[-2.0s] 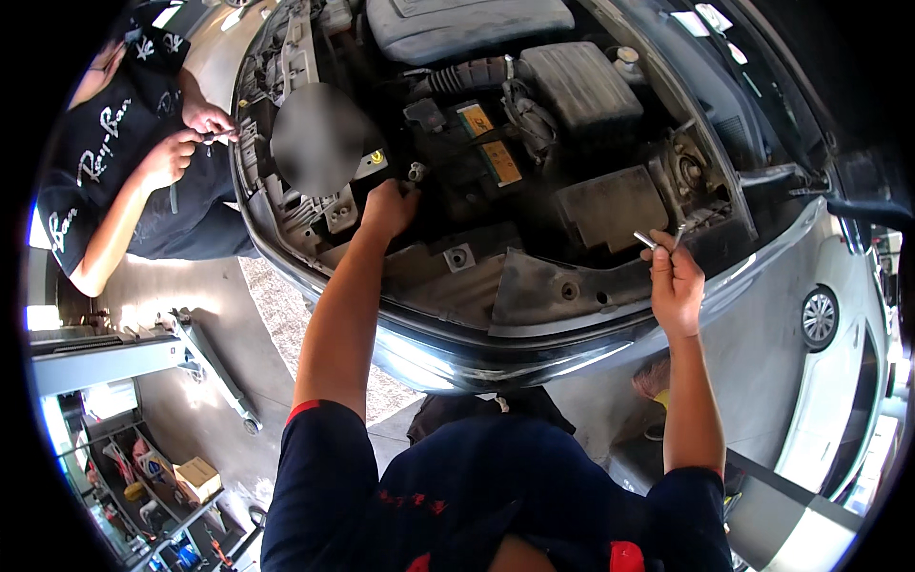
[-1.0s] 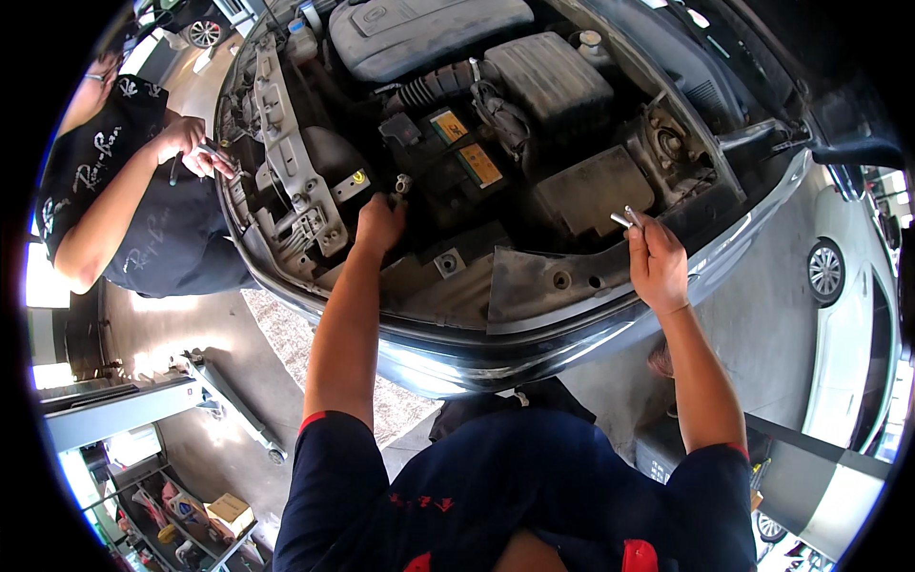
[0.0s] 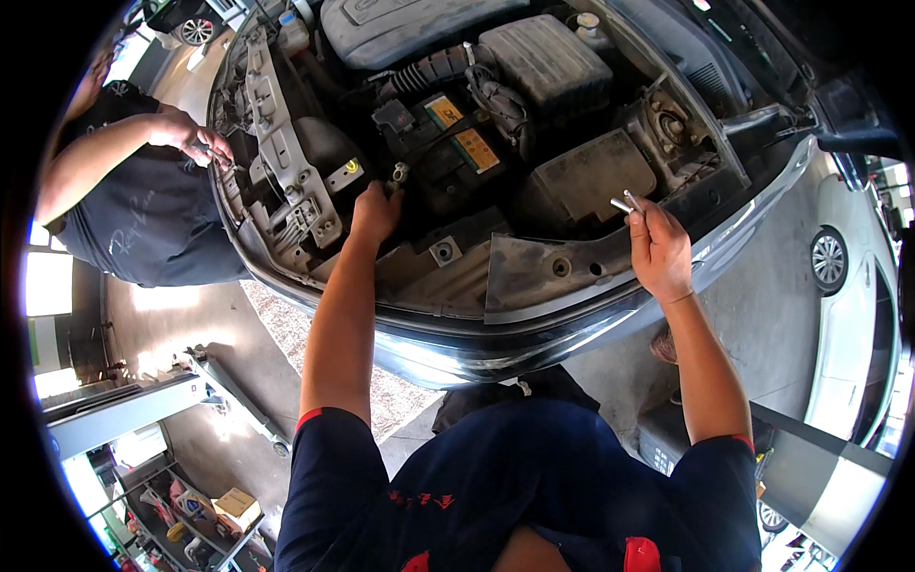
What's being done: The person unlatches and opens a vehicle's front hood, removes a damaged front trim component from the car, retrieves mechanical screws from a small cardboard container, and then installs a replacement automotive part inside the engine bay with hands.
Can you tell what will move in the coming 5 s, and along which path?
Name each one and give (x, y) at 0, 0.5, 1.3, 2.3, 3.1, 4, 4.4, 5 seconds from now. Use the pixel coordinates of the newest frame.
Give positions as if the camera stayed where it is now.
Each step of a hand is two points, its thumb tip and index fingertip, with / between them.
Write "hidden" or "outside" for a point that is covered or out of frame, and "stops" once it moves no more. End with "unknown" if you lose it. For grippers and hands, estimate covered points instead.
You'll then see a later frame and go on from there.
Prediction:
metal battery terminal clamp with cable: (400, 172) (407, 174) (432, 179) (450, 188) (456, 191) stops
small metal socket wrench: (631, 204) (629, 204) (628, 205) (625, 204) (643, 202) (496, 150) (653, 176) (442, 166)
left hand: (400, 192)/(385, 190) (406, 193)/(387, 191) (420, 198)/(408, 188) (433, 204)/(427, 193) (433, 199)/(431, 197) (446, 203)/(440, 195) stops
right hand: (636, 214)/(633, 203) (636, 214)/(634, 203) (635, 215)/(633, 202) (633, 213)/(630, 201) (635, 206)/(627, 191) (509, 174)/(514, 172) (643, 191)/(637, 182) (461, 171)/(470, 165)

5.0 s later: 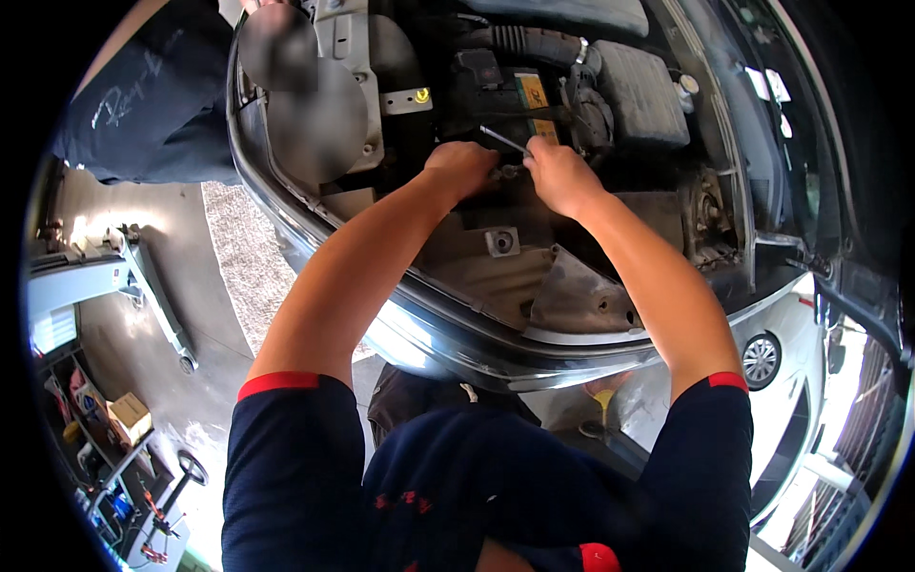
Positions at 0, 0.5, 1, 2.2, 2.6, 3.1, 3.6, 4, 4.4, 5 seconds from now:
small metal socket wrench: (509, 143) (528, 131) (540, 131) (544, 198) (538, 153) (539, 158) (526, 161) (531, 168) (533, 168) (547, 130)
right hand: (527, 158)/(537, 157) (526, 151)/(535, 164) (525, 157)/(529, 142) (526, 153)/(521, 173) (530, 153)/(538, 169) (537, 167)/(546, 161) (524, 173)/(532, 165) (517, 161)/(528, 173) (528, 159)/(539, 165) (537, 168)/(535, 168)

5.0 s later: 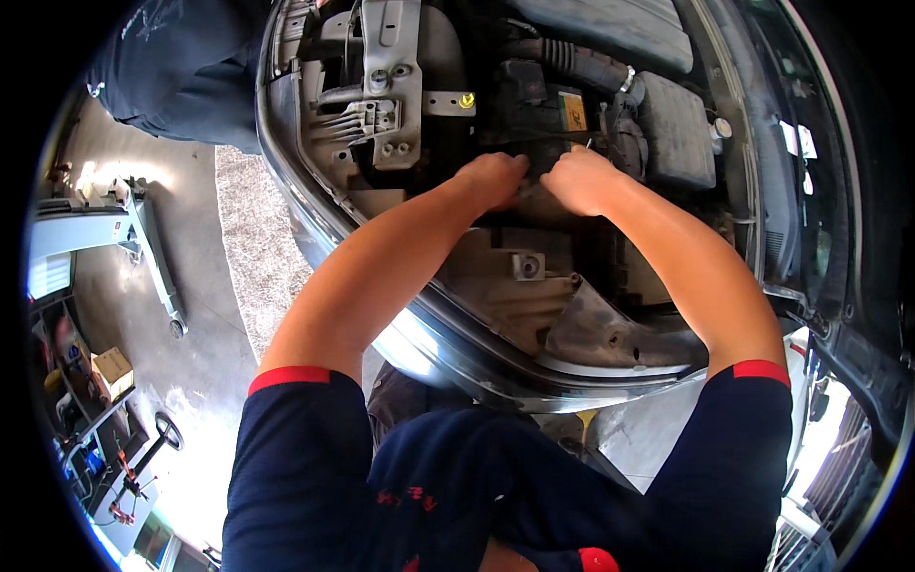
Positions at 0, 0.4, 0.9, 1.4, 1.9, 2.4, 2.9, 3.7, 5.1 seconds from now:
small metal socket wrench: (582, 153) (551, 181) (554, 179) (559, 176) (707, 387) (625, 518) (632, 526) (629, 524) (598, 528)
left hand: (516, 199)/(516, 169) (518, 198)/(518, 169) (522, 202)/(519, 173) (524, 197)/(522, 171) (508, 189)/(507, 166) (668, 447)/(673, 437) (629, 527)/(631, 522) (627, 528)/(626, 523) (601, 526)/(605, 523)
right hand: (566, 189)/(564, 188) (546, 178)/(561, 187) (556, 174)/(568, 187) (559, 171)/(570, 185) (722, 378)/(707, 385) (626, 519)/(619, 514) (631, 533)/(631, 525) (593, 569)/(592, 563) (588, 562)/(582, 559)

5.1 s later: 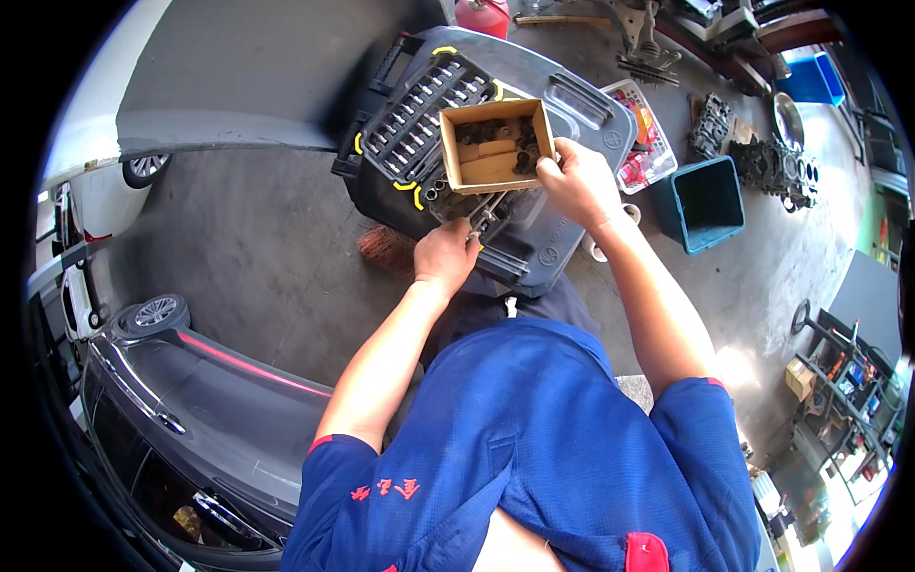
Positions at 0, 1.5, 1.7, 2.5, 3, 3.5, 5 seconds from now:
small metal socket wrench: (480, 225) (489, 205) (496, 198) (498, 197) (498, 195) (501, 195) (483, 213)
left hand: (475, 236)/(462, 236) (473, 234)/(496, 208) (468, 231)/(498, 203) (471, 232)/(498, 204) (468, 230)/(496, 205) (466, 231)/(497, 203) (461, 260)/(480, 223)
right hand: (547, 159)/(550, 155) (546, 158)/(549, 154) (540, 148)/(547, 146) (515, 202)/(577, 166) (512, 204)/(577, 168) (512, 204)/(568, 171) (503, 205)/(571, 179)

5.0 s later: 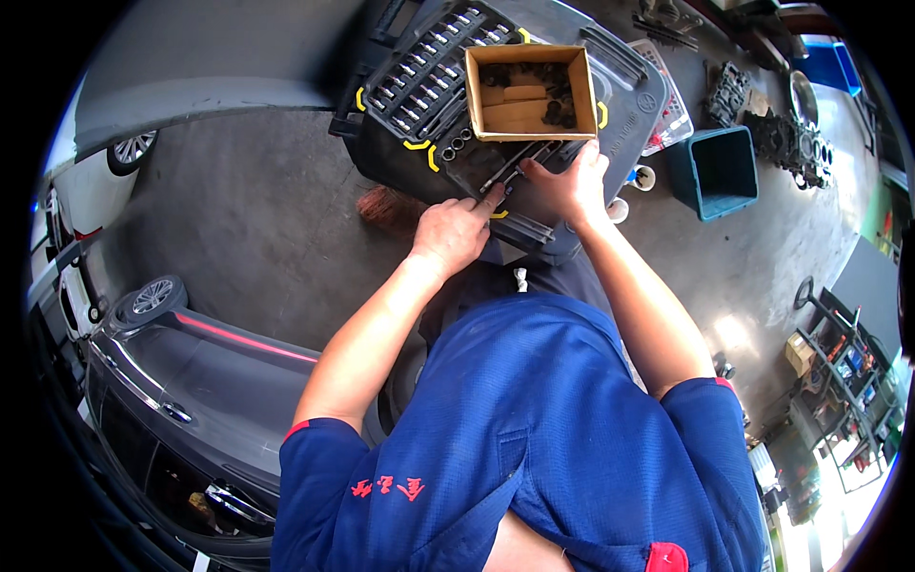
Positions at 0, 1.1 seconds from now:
left hand: (480, 226)/(502, 186) (492, 201)/(515, 169)
right hand: (527, 167)/(600, 141) (553, 140)/(580, 135)

